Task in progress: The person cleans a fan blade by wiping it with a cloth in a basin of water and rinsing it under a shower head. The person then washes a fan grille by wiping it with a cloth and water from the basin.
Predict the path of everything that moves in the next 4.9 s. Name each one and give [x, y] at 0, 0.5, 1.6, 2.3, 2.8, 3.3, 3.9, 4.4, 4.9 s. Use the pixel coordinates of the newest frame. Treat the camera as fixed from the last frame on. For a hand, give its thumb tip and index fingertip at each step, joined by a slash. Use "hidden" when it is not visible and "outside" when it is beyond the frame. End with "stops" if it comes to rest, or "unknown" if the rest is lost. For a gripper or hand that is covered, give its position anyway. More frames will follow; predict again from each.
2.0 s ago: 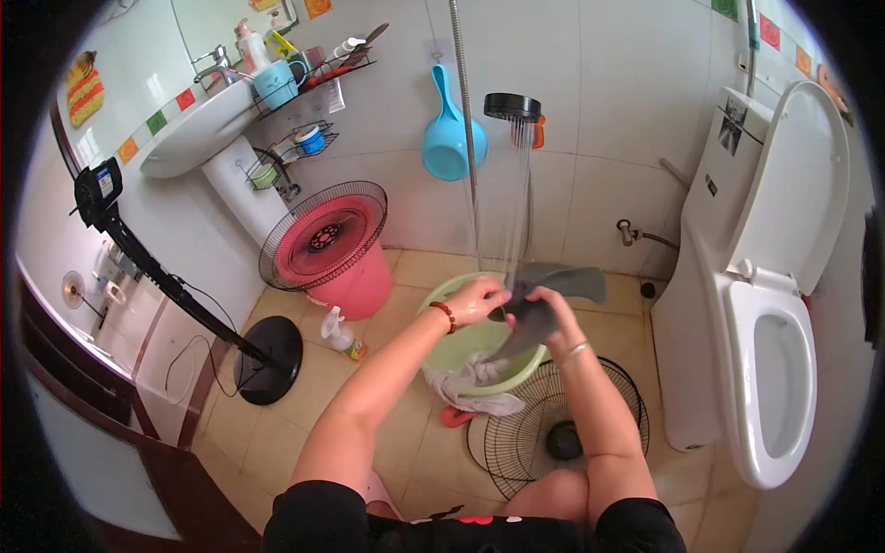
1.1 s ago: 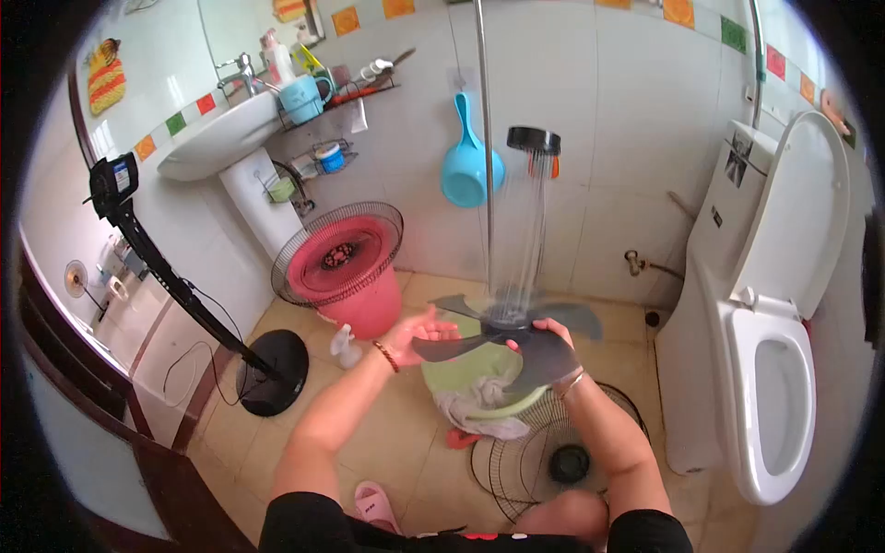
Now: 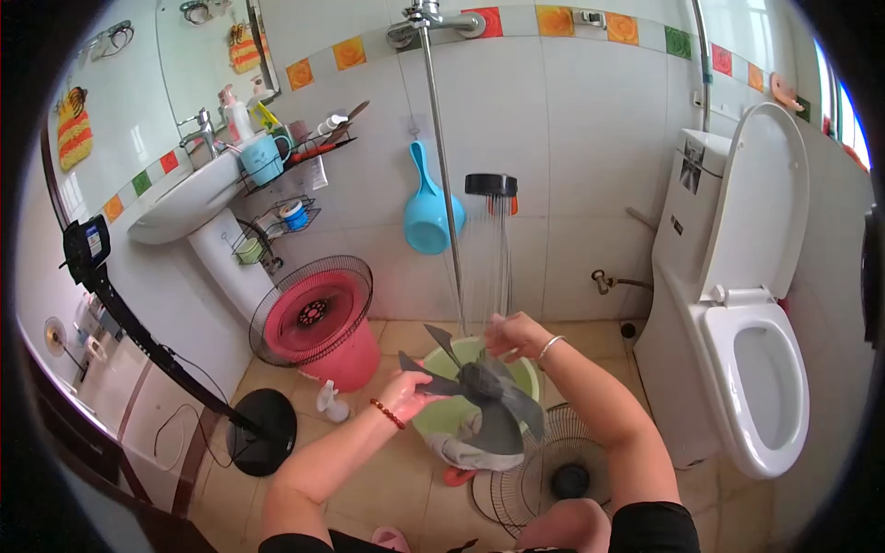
gray fan blade: [478, 382] [452, 381] [390, 329] [304, 310] [314, 304] stops
left hand: [428, 379]/[425, 364] [393, 376]/[392, 358] [355, 340]/[351, 316] [277, 321]/[280, 318] [411, 364]/[426, 357] [517, 472]/[515, 462] [445, 495]/[452, 476] [445, 536]/[450, 538] outside
right hand: [489, 325]/[488, 336] [449, 0]/outside [606, 372]/[602, 366] [684, 411]/[677, 409] [701, 467]/[691, 467] unknown

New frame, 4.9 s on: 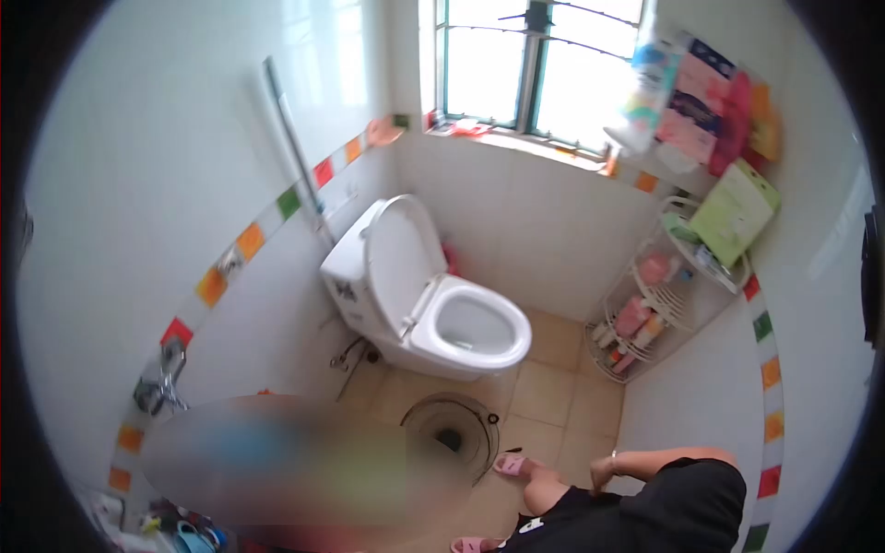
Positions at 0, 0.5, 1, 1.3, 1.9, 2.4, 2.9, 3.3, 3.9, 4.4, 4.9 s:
white paper tissue: hidden [628, 146] [589, 271] [596, 288] [735, 494] [796, 414] [793, 386] [792, 389] hidden hidden hidden
left hand: [471, 518]/[470, 512] [503, 397]/[497, 398] [503, 485]/[497, 486] [569, 342]/[540, 318] unknown
right hand: [585, 499]/[592, 490] [625, 178]/[627, 181] [603, 267]/[601, 265] [590, 300]/[569, 299] [744, 401]/[729, 421] [730, 363]/[720, 378] [737, 335]/[731, 344] [743, 342]/[738, 351] [752, 330]/[747, 333] [757, 318]/[755, 319] [779, 301]/[780, 298]

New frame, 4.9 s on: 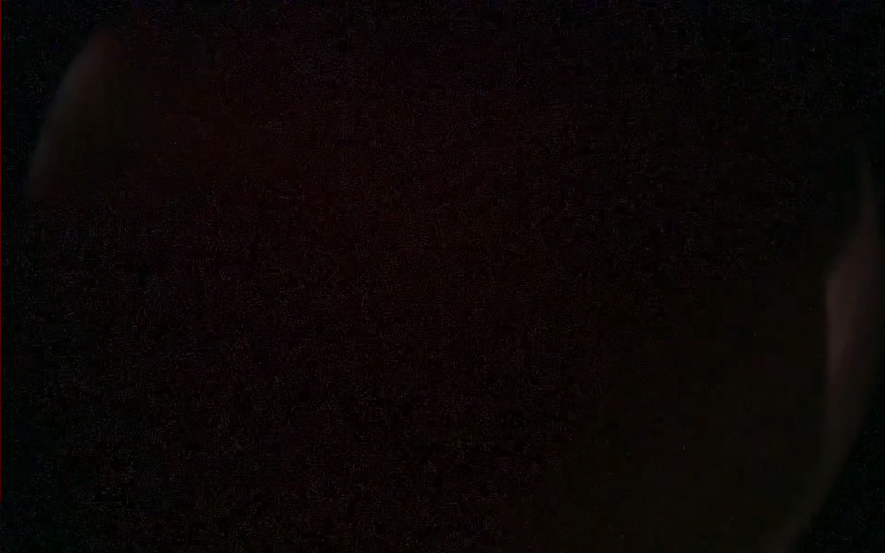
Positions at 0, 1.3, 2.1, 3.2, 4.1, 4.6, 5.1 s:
black wire fan grille with solid center cap: [531, 272] [531, 272] [531, 272] [531, 272] [531, 272] [546, 268] [505, 221]
white cloth: [469, 267] [469, 267] [469, 267] [469, 267] [469, 286] stops
white paper tissue: hidden [803, 422] [709, 331] stops
right hand: [734, 323]/[726, 293] [810, 386]/[808, 393] [538, 386]/[543, 378] [537, 290]/[538, 289] [524, 269]/[529, 261] [581, 263]/[581, 267] [524, 211]/[529, 212]

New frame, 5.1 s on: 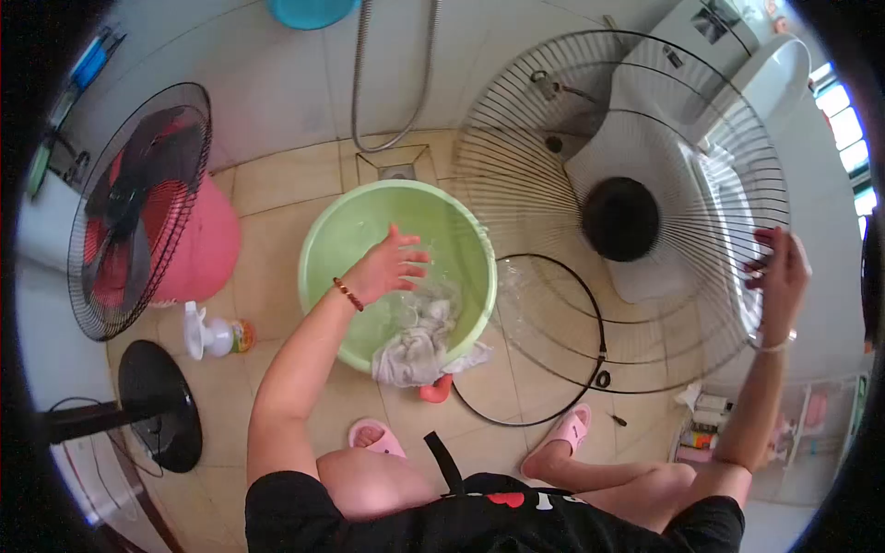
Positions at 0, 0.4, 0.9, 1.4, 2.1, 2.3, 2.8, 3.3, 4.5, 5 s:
black wire fan grille with solid center cap: [619, 218] [371, 195] [377, 195] [380, 186] [447, 212] [448, 220] [456, 224] [457, 221] [444, 215] [397, 158]
white cloth: [419, 346] [419, 346] [448, 346] [467, 346] [468, 280] [419, 289] [455, 310] [452, 304] [494, 290] [458, 308]
left hand: [394, 229]/[420, 242] [278, 289]/[287, 246] [319, 295]/[316, 256] [326, 294]/[313, 258] [381, 298]/[373, 265] [373, 288]/[371, 262] [374, 277]/[370, 261] [383, 285]/[380, 271] [362, 272]/[359, 259] [279, 233]/[275, 214]
right hand: [780, 228]/[763, 231] [482, 255]/[486, 241] [470, 306]/[475, 267] [465, 335]/[453, 321] [474, 242]/[477, 225] [400, 291]/[398, 268] [439, 290]/[444, 273] [402, 232]/[399, 218] [472, 247]/[495, 220] [456, 275]/[459, 252]

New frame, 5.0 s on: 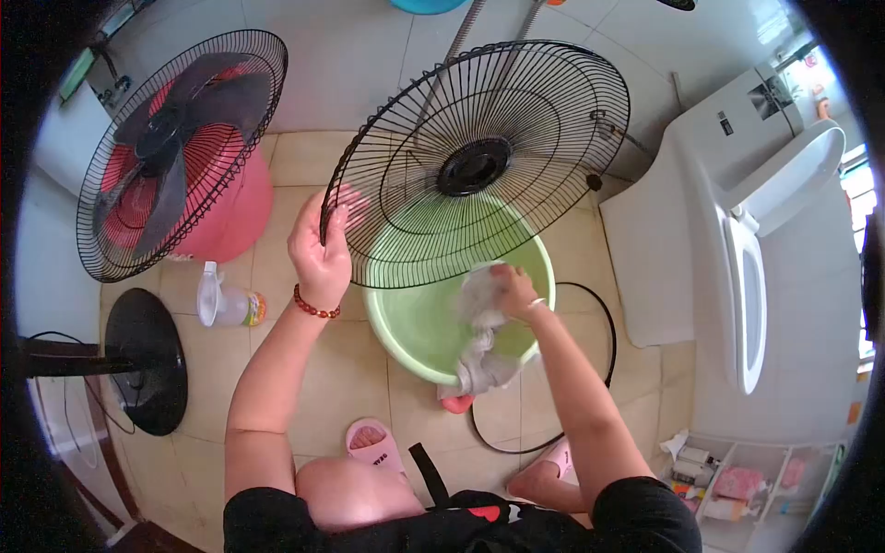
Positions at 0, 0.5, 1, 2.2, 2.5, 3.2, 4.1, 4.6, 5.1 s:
black wire fan grille with solid center cap: [474, 166] [479, 189] [459, 183] [471, 183] [487, 200] [484, 191] [463, 179] [480, 201] [470, 196]
white cloth: [484, 325] [473, 348] [453, 301] [455, 255] [439, 308] [494, 319] [467, 347] [468, 339] [446, 321]
left hand: [341, 211]/[342, 191] [340, 240]/[340, 226] [341, 239]/[334, 221] [351, 233]/[341, 218] [363, 226]/[361, 213] [360, 203]/[363, 198] [335, 216]/[338, 205] [351, 217]/[353, 209] [336, 197]/[333, 185]
right hand: [490, 292]/[495, 270] [466, 307]/[472, 294] [428, 286]/[435, 261] [429, 169]/[447, 137] [423, 321]/[415, 297] [498, 313]/[499, 284] [460, 314]/[443, 286] [457, 324]/[447, 303] [437, 311]/[446, 288]

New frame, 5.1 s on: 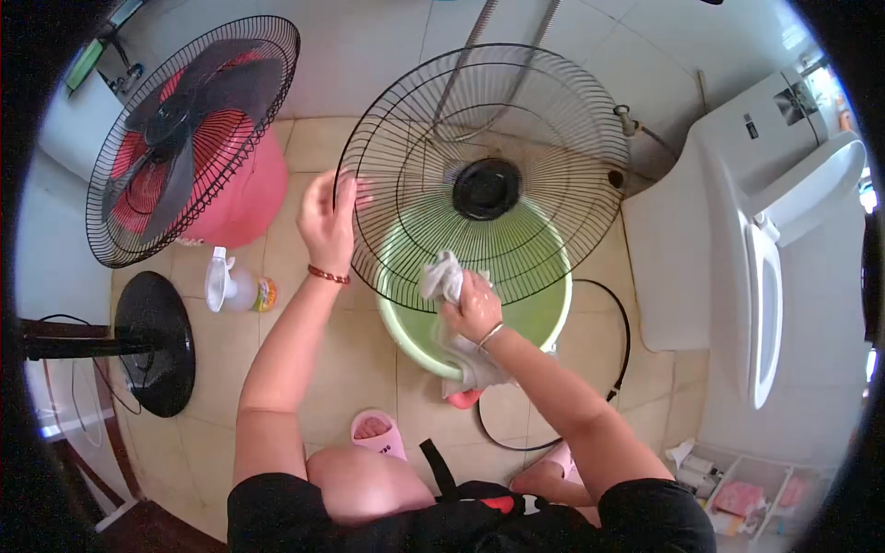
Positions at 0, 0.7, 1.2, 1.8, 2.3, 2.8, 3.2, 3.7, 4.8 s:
black wire fan grille with solid center cap: [487, 188] [495, 166] [476, 165] [472, 175] [491, 176] [478, 179] [472, 184] [473, 188] [516, 181]
white cloth: [458, 315] [472, 340] [464, 288] [485, 288] [482, 309] [490, 323] [471, 208] [522, 284] [545, 266]
left hand: [347, 184]/[345, 172] [341, 205]/[348, 190] [348, 207]/[350, 192] [348, 201]/[348, 184] [371, 230]/[372, 217] [345, 210]/[343, 192] [346, 208]/[345, 192] [344, 207]/[345, 192] [354, 191]/[359, 166]
right hand: [449, 305]/[459, 281] [479, 306]/[479, 285] [437, 289]/[426, 271] [424, 283]/[455, 252] [462, 324]/[459, 300] [490, 287]/[495, 273] [401, 189]/[417, 154] [547, 193]/[560, 177] [583, 200]/[598, 194]

